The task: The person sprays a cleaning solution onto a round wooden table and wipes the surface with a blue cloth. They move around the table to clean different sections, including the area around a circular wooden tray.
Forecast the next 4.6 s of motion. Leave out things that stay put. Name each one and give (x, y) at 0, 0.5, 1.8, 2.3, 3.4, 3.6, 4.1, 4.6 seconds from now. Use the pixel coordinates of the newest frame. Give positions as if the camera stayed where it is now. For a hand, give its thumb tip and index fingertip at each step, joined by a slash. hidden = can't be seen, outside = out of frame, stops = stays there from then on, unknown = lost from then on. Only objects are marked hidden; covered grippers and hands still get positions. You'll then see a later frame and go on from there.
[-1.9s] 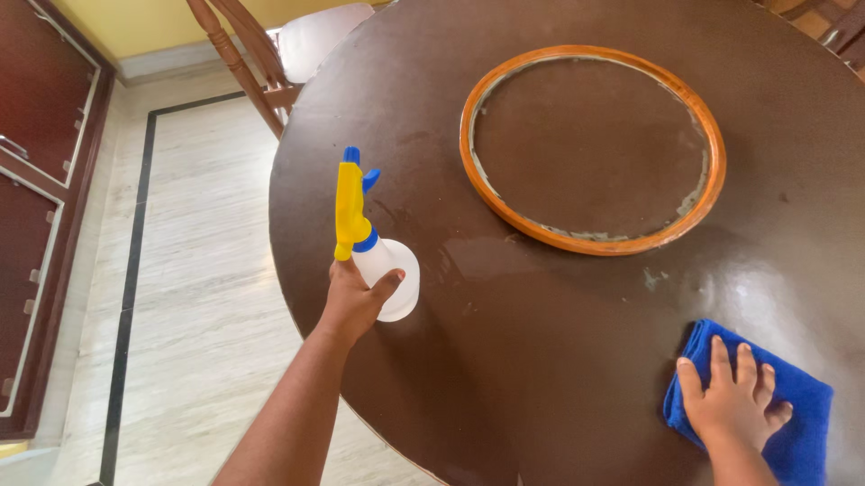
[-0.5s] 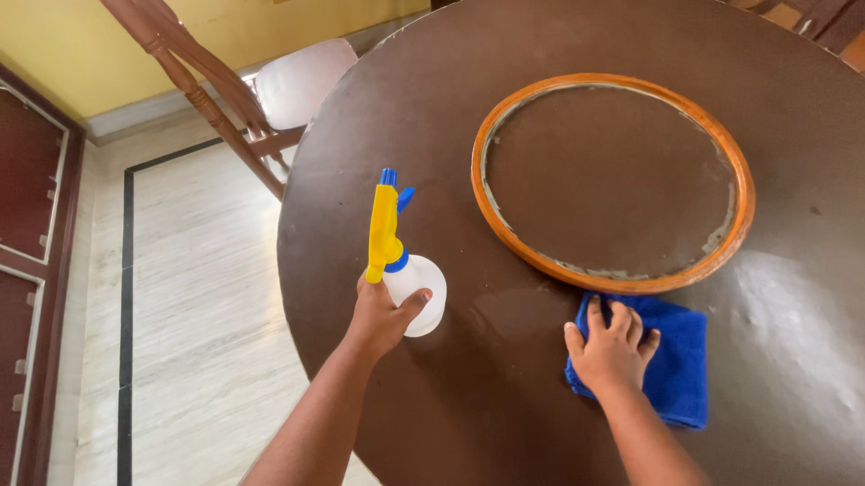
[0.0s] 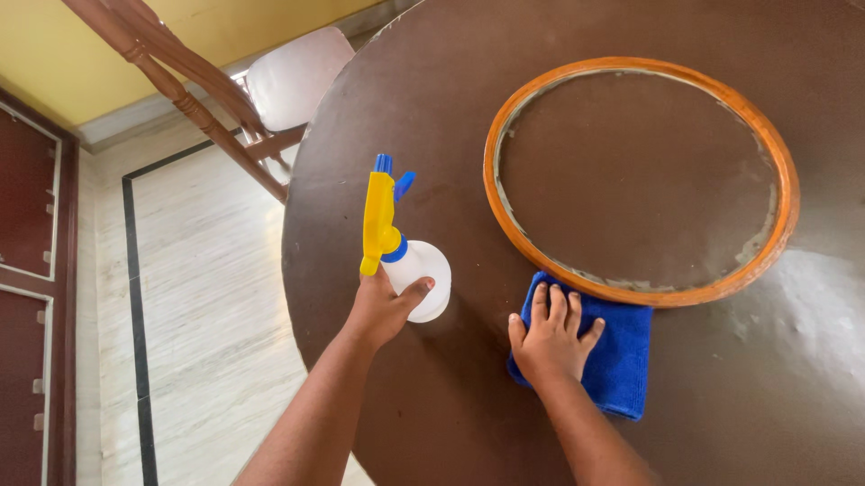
white spray bottle with yellow and blue trigger head: (400, 257) (408, 232) (367, 174) stops
folded blue cloth: (587, 346) (565, 340) (476, 306) (388, 320) outside outside outside outside
left hand: (429, 281)/(397, 247) (431, 259)/(388, 221) (329, 280)/(337, 248) (328, 286)/(343, 277) (362, 347)/(327, 312) (358, 344)/(327, 312) (357, 347)/(324, 314) (358, 351)/(324, 317)
right hand: (513, 319)/(546, 286) (493, 338)/(507, 296) (419, 290)/(447, 259) (330, 338)/(334, 291) outside/(429, 474) outside outside (564, 481)/(598, 441)

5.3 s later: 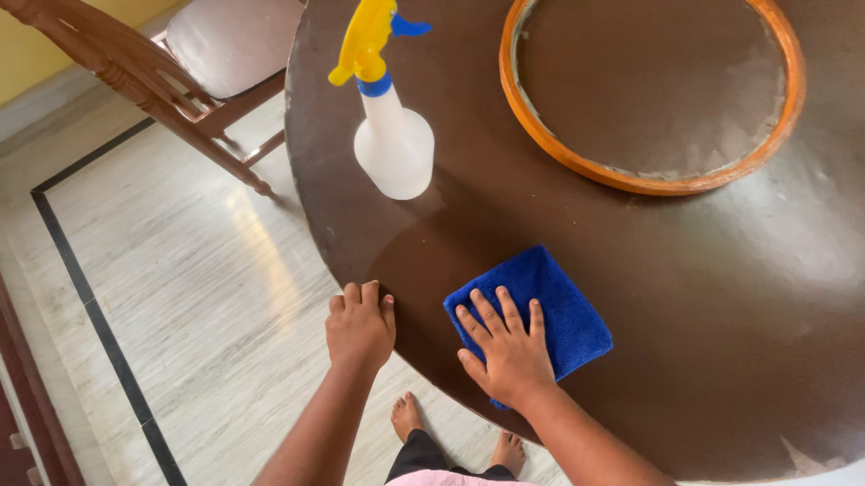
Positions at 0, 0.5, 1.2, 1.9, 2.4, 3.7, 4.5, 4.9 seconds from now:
folded blue cloth: (530, 321) (476, 289) (678, 290) (822, 407) (682, 275) (502, 309) outside outside
left hand: (387, 300)/(373, 287) (379, 262)/(377, 242) (390, 233)/(366, 196) (386, 228)/(364, 192) (384, 233)/(362, 196) (384, 241)/(359, 199) (612, 242)/(613, 193) (615, 238)/(619, 183)
right hand: (464, 353)/(461, 306) (421, 322)/(415, 284) (610, 267)/(635, 238) (826, 382)/outside (617, 232)/(650, 211) (442, 346)/(439, 303) (791, 364)/(828, 335) (833, 336)/outside

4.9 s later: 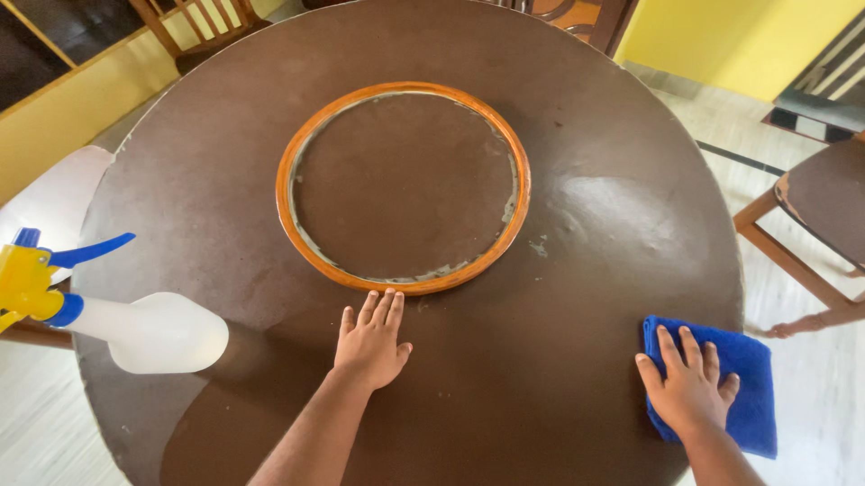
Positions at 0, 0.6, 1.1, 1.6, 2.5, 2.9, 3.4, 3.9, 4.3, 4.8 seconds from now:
folded blue cloth: (711, 385) (539, 332) (535, 314) (586, 274) (618, 197) (690, 231) (735, 299) (613, 238) (582, 246) (563, 282)
left hand: (408, 345)/(397, 291) (390, 340)/(368, 287) (412, 319)/(385, 274) (407, 312)/(380, 272) (403, 309)/(375, 274) (406, 310)/(373, 275) (405, 312)/(371, 278) (407, 308)/(370, 279) (405, 308)/(369, 279) (416, 304)/(381, 275)
right hand: (638, 360)/(662, 328) (471, 349)/(480, 307) (479, 333)/(474, 299) (527, 266)/(534, 239) (570, 176)/(580, 161) (671, 200)/(688, 189) (703, 253)/(735, 249) (556, 226)/(566, 200) (529, 257)/(527, 240) (498, 295)/(501, 260)

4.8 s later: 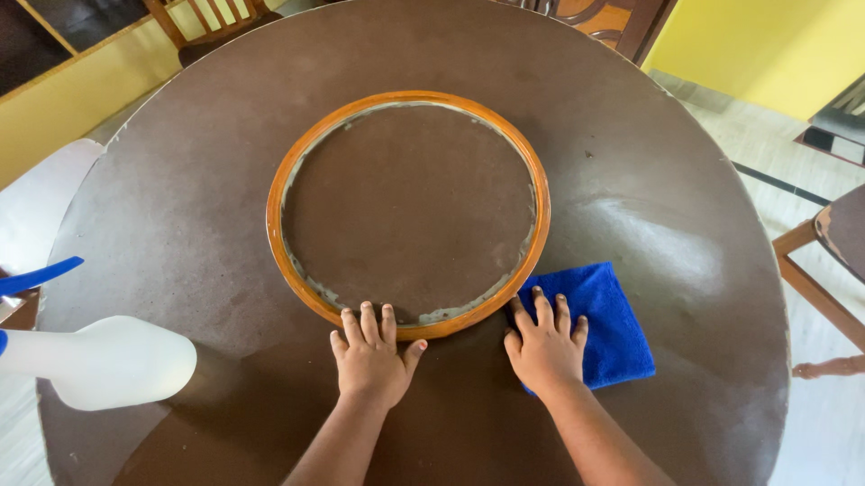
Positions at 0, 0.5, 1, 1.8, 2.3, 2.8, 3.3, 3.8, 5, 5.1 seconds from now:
folded blue cloth: (584, 327) (568, 350) (518, 371) (383, 442) (498, 382) (695, 357) (733, 375) (650, 393) (385, 430) (357, 445)
left hand: (420, 341)/(383, 304) (388, 360)/(392, 331) (334, 393)/(331, 360) (334, 393)/(335, 359) (248, 407)/(226, 380) (111, 343)/(32, 324) (137, 350)/(90, 331) (161, 355)/(95, 335) (160, 364)/(113, 326) (159, 365)/(113, 328)
right hand: (510, 334)/(516, 296) (483, 351)/(501, 314) (436, 372)/(456, 330) outside/(299, 484) (443, 403)/(454, 353) (628, 346)/(656, 312) (664, 354)/(702, 328) (578, 387)/(611, 349) (320, 460)/(344, 404) (290, 484)/(313, 424)

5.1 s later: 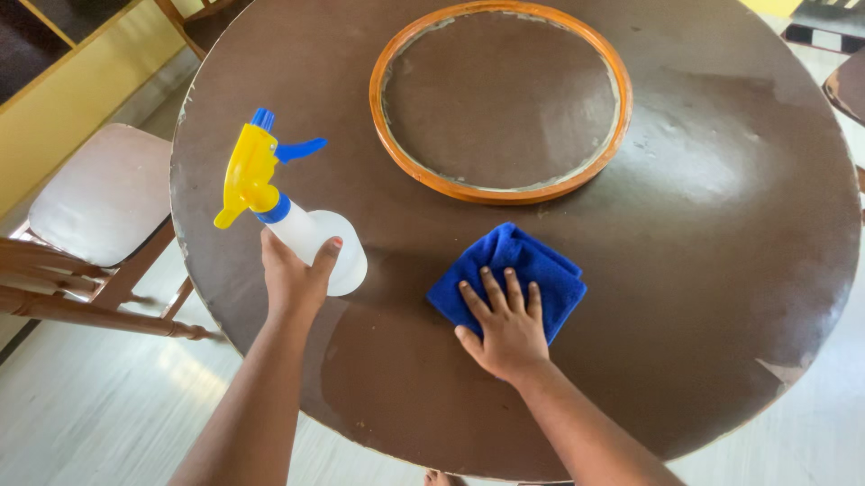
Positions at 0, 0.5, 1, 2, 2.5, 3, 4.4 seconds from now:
white spray bottle with yellow and blue trigger head: (293, 228) (294, 224) (293, 229) (307, 242) (366, 264) (371, 264) (318, 246)
folded blue cloth: (508, 289) (493, 319) (651, 305) (537, 333) (548, 260) (708, 284) (560, 373)
left hand: (336, 243)/(287, 218) (335, 242)/(287, 216) (336, 244)/(285, 218) (346, 253)/(310, 224) (403, 264)/(358, 245) (410, 268)/(364, 249) (338, 265)/(316, 224)
right hand: (459, 330)/(464, 282) (442, 356)/(452, 314) (586, 303)/(612, 271) (489, 354)/(502, 300) (504, 275)/(513, 231) (659, 279)/(682, 244) (507, 361)/(545, 329)

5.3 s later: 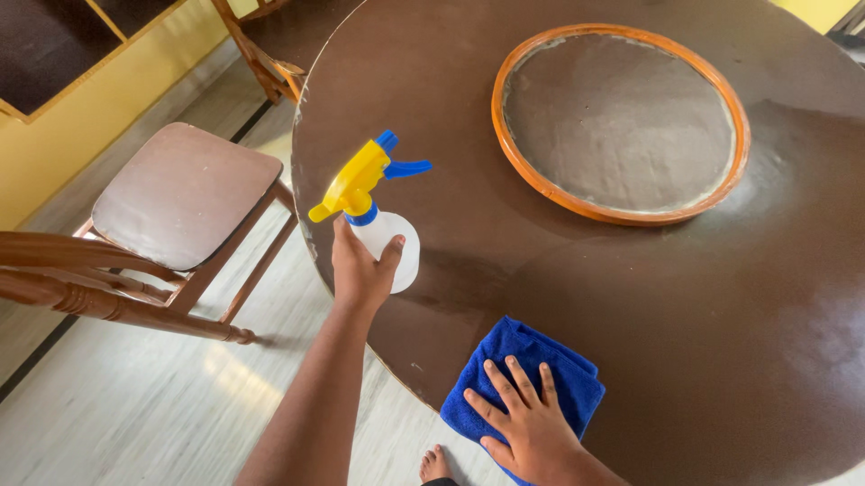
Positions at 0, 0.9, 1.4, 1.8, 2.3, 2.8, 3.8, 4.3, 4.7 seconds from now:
white spray bottle with yellow and blue trigger head: (370, 228) (370, 232) (372, 236) (379, 241) (408, 252) (439, 270) (443, 301) (397, 196) (410, 202)
folded blue cloth: (523, 394) (540, 279) (641, 287) (664, 307) (672, 336) (670, 338) (665, 337) (668, 347) (668, 351)
left hand: (399, 240)/(358, 209) (399, 245)/(359, 214) (401, 248)/(364, 217) (398, 260)/(371, 219) (441, 254)/(388, 151) (461, 260)/(411, 186) (455, 263)/(432, 216) (414, 182)/(374, 124) (432, 190)/(409, 175)
right hand: (483, 443)/(470, 391) (484, 287)/(492, 253) (586, 262)/(611, 240) (612, 281)/(643, 259) (612, 315)/(642, 288) (608, 317)/(639, 290) (604, 319)/(635, 291) (604, 324)/(635, 295) (607, 327)/(637, 299)

